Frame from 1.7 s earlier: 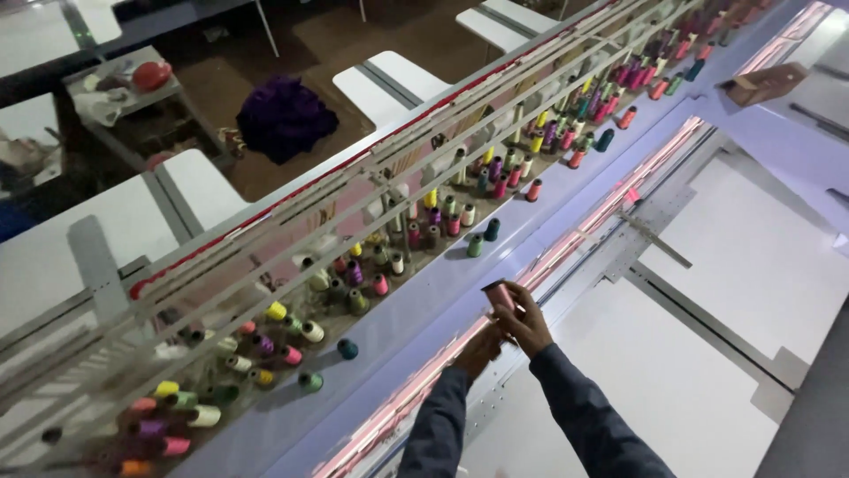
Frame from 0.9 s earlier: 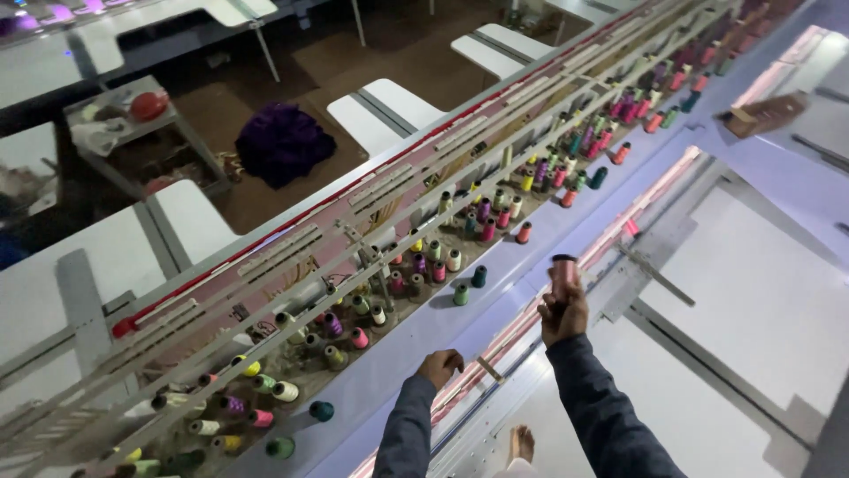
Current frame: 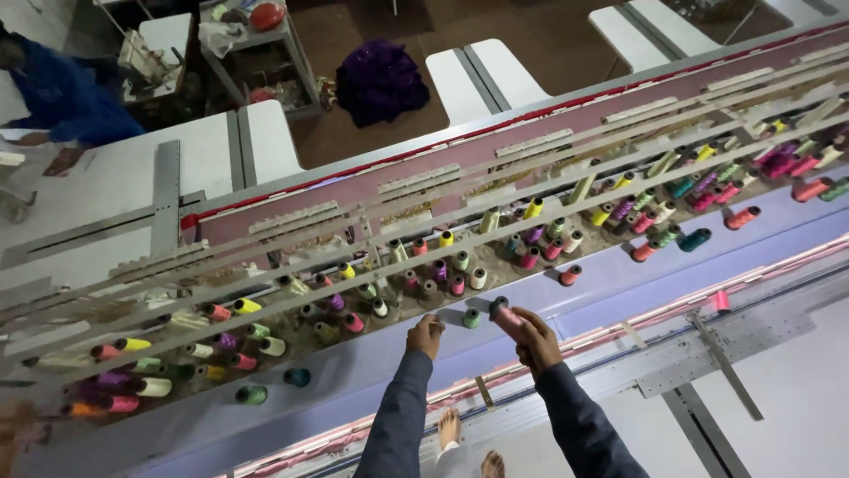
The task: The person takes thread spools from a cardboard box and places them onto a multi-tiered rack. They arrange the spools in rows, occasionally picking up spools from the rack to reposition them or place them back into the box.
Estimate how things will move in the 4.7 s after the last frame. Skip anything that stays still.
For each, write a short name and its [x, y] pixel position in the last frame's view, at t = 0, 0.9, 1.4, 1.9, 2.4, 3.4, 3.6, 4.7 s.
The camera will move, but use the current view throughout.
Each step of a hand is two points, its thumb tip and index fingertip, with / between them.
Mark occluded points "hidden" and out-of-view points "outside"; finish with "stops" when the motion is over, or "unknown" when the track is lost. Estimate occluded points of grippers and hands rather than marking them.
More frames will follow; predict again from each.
dusty pink thread spool: [508, 319] [504, 336] [464, 316] [428, 279] [419, 251] stops
coral orange thread spool: [419, 247] [418, 252] [415, 271] [406, 315] [402, 329] [441, 350] [447, 345] [520, 302]
left hand: [438, 325]/[441, 322] [431, 245]/[418, 243] [420, 275]/[406, 266] [407, 321]/[385, 311] [403, 332]/[378, 320] [429, 328]/[422, 329] [422, 321]/[444, 332] [411, 334]/[423, 340]
right hand: [521, 323]/[514, 311] [506, 332]/[510, 338] [470, 317]/[472, 314] [424, 271]/[433, 267] [427, 266]/[436, 253] [434, 368]/[440, 372] [443, 366]/[444, 369] [524, 301]/[534, 296]

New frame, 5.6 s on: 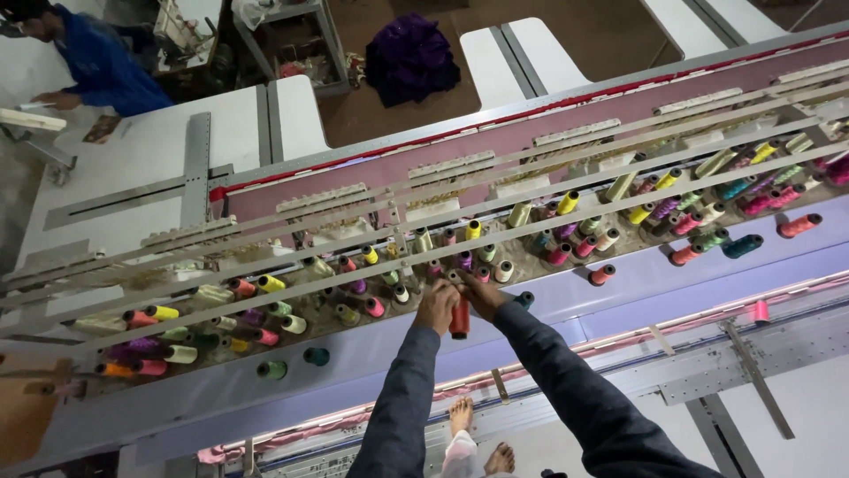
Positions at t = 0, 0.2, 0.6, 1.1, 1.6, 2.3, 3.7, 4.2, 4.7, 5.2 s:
coral orange thread spool: [459, 316] [461, 312] [469, 308] [514, 355] [554, 329] [508, 444] [465, 408] [461, 388] [469, 354] [495, 345]
left hand: [460, 289]/[453, 302] [452, 282]/[450, 295] [442, 294]/[448, 299] [422, 291]/[431, 294] [405, 298]/[401, 293] [459, 438]/[460, 435] [456, 367]/[457, 375] [441, 367]/[443, 362] [455, 338]/[465, 358] [444, 354]/[452, 369]
right hand: [457, 287]/[453, 267] [468, 289]/[462, 269] [459, 318]/[470, 286] [485, 344]/[482, 336] [539, 343]/[542, 329] [487, 448]/[498, 449] [460, 375]/[463, 376] [441, 364]/[440, 360] [460, 320]/[464, 325] [489, 317]/[489, 323]

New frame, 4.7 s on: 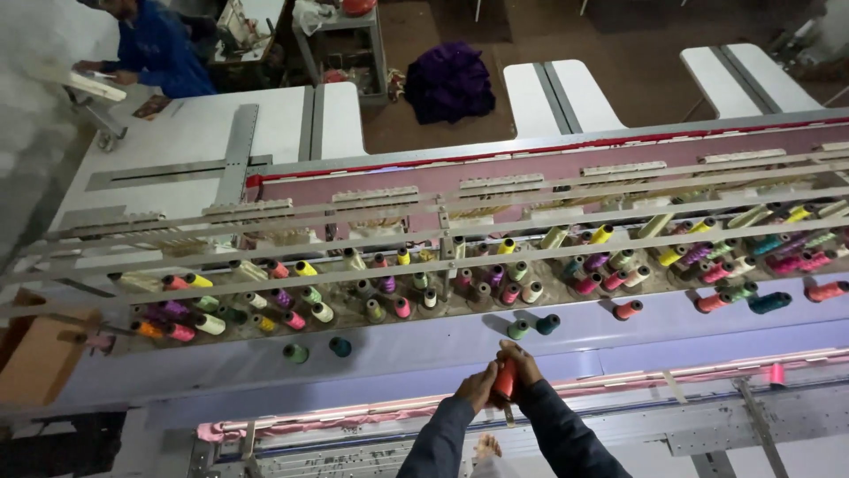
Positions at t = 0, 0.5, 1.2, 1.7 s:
coral orange thread spool: [504, 378] [522, 374] [483, 349] [486, 345]
left hand: [493, 360]/[497, 382] [476, 375]/[480, 391] [443, 427]/[452, 439] [438, 429]/[446, 432]
right hand: [500, 343]/[503, 349] [520, 345]/[518, 352] [482, 345]/[477, 334] [486, 359]/[480, 327]

